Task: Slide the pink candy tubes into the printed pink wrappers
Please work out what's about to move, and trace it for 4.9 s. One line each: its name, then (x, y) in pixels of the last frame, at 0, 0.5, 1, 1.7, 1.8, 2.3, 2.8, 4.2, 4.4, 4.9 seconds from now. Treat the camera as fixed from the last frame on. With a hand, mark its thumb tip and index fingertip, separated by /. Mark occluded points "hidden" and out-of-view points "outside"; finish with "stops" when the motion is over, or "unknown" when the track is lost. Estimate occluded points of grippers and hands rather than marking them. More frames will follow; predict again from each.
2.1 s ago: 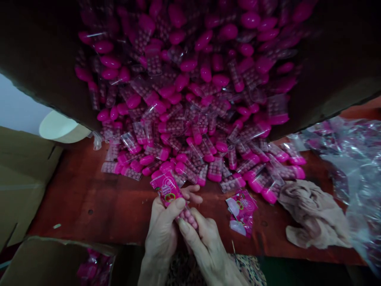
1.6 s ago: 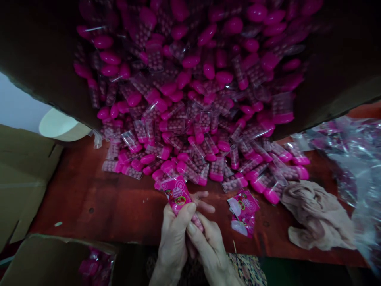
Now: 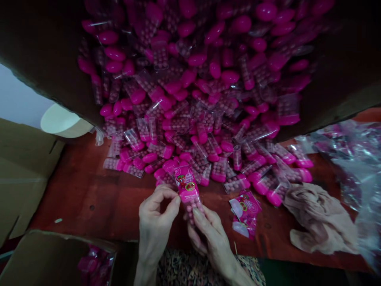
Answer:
pink-capped clear candy tube: (193, 208) (193, 206) (198, 206) (189, 211) (188, 211) (188, 217) (185, 216) (191, 210) (191, 212) (185, 213)
printed pink wrapper: (186, 184) (186, 183) (188, 186) (177, 189) (176, 189) (173, 195) (173, 198) (175, 192) (176, 194) (168, 196)
left hand: (179, 197)/(179, 204) (172, 188)/(173, 180) (188, 195)/(195, 199) (182, 197)/(192, 189) (182, 198)/(191, 190) (170, 203)/(187, 195) (164, 191)/(163, 194) (180, 204)/(183, 200) (179, 204)/(183, 202) (172, 207)/(176, 204)
right hand: (194, 208)/(185, 220) (195, 206)/(186, 218) (196, 213)/(191, 221) (190, 212)/(186, 228) (189, 213)/(187, 229) (186, 222)/(188, 240) (187, 220)/(186, 234) (189, 214)/(190, 230) (188, 214)/(191, 232) (184, 217)/(184, 232)

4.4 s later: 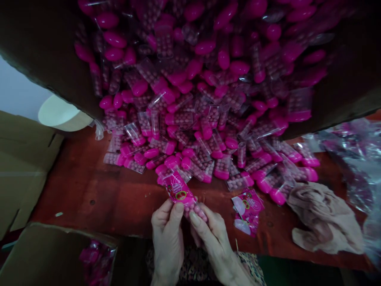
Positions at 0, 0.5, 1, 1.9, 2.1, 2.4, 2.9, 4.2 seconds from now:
pink-capped clear candy tube: (194, 210) (187, 210) (189, 207) (285, 242) (277, 237) (275, 237) (260, 218) (257, 232)
printed pink wrapper: (179, 191) (170, 193) (175, 181) (258, 179) (263, 181) (270, 196) (248, 186) (237, 199)
left hand: (182, 201)/(186, 199) (174, 205)/(178, 200) (178, 196)/(188, 189) (276, 227)/(261, 209) (304, 248)/(240, 206) (287, 241)/(235, 202) (245, 213)/(225, 194) (251, 223)/(255, 210)
right hand: (191, 212)/(194, 229) (187, 215)/(186, 230) (188, 210)/(184, 226) (296, 280)/(269, 234) outside/(360, 235) (274, 248)/(332, 238) (258, 228)/(246, 230) (253, 235)/(239, 241)

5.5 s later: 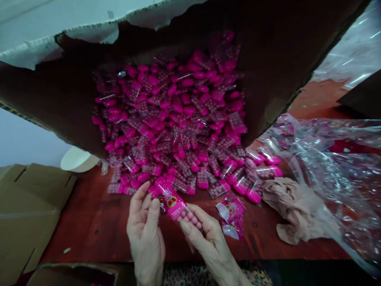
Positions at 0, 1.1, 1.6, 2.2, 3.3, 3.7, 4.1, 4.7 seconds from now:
pink-capped clear candy tube: (185, 216) (185, 215) (185, 211) (193, 202) (193, 207) (194, 207) (195, 207) (199, 198)
printed pink wrapper: (168, 198) (165, 202) (166, 199) (164, 195) (172, 193) (176, 190) (179, 188) (193, 199)
left hand: (156, 198)/(148, 184) (159, 192)/(157, 192) (159, 190)/(153, 192) (158, 188)/(153, 189) (176, 191)/(165, 180) (182, 196)/(173, 186) (184, 196)/(186, 195) (194, 206)/(194, 201)
right hand: (183, 219)/(176, 217) (183, 218)/(178, 201) (186, 213)/(179, 199) (193, 204)/(191, 189) (190, 207)/(185, 198) (188, 210)/(183, 206) (189, 209)/(185, 201) (196, 189)/(203, 173)

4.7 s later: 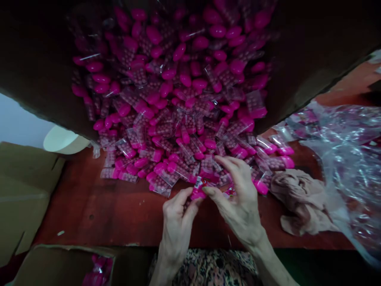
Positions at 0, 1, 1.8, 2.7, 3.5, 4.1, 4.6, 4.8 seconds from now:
pink-capped clear candy tube: (207, 190) (185, 192) (186, 203) (182, 205) (179, 206) (179, 204) (176, 203) (173, 206)
printed pink wrapper: (199, 191) (175, 171) (171, 183) (168, 181) (163, 187) (164, 185) (160, 186) (158, 186)
left hand: (199, 198)/(199, 191) (178, 182)/(178, 181) (181, 195)/(188, 191) (169, 195)/(175, 192) (176, 195)/(185, 194) (166, 192)/(179, 187) (166, 192)/(177, 187) (156, 191)/(174, 189)
right hand: (207, 182)/(214, 162) (184, 199)/(182, 194) (188, 207)/(180, 204) (185, 208)/(178, 215) (178, 211)/(172, 215) (177, 205)/(173, 212) (176, 206)/(171, 211) (176, 210)/(170, 213)

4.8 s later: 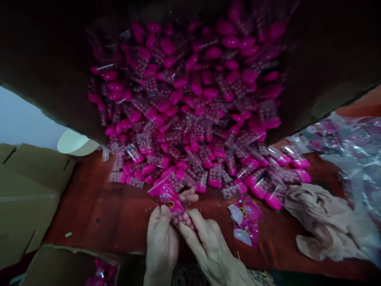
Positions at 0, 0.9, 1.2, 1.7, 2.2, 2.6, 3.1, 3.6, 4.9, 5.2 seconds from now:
pink-capped clear candy tube: (182, 218) (190, 214) (181, 224) (197, 258) (191, 256) (192, 255) (186, 254) (186, 211) stops
printed pink wrapper: (166, 196) (172, 190) (161, 202) (177, 224) (181, 215) (198, 216) (196, 219) (168, 187) (175, 186) (174, 184)
left hand: (166, 203)/(182, 200) (178, 202)/(187, 191) (163, 217)/(176, 202) (180, 247)/(196, 231) (183, 235)/(193, 239) (189, 222)/(207, 240) (187, 221)/(194, 242) (174, 207)/(179, 201) (172, 211)/(174, 206) (169, 209)/(169, 205)
right hand: (185, 223)/(179, 226) (190, 221)/(183, 222) (181, 233)/(178, 241) (198, 268)/(191, 276) (219, 231)/(208, 206) (202, 208)/(205, 206) (203, 201)/(214, 215) (185, 222)/(183, 216) (186, 212)/(183, 221) (186, 212)/(184, 223)

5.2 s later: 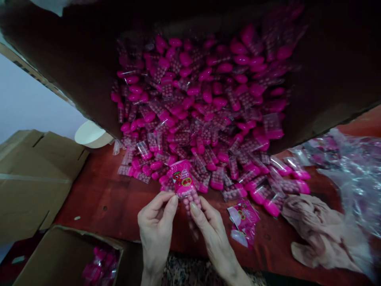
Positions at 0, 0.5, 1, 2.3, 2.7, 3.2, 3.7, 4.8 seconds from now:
pink-capped clear candy tube: (190, 201) (189, 202) (190, 204) (188, 209) (183, 211) (180, 213) (180, 213) (185, 209)
printed pink wrapper: (182, 179) (179, 181) (177, 183) (176, 193) (168, 194) (165, 196) (164, 196) (173, 190)
left hand: (176, 200)/(177, 196) (175, 200)/(173, 201) (178, 197)/(177, 202) (185, 198)/(191, 194) (175, 195)/(186, 195) (173, 197)/(183, 200) (169, 198)/(183, 200) (172, 196)/(192, 195)
right hand: (191, 203)/(188, 214) (189, 206)/(187, 215) (191, 205)/(189, 216) (185, 213)/(182, 220) (179, 215)/(179, 225) (178, 220)/(175, 226) (179, 220)/(172, 223) (184, 213)/(179, 214)

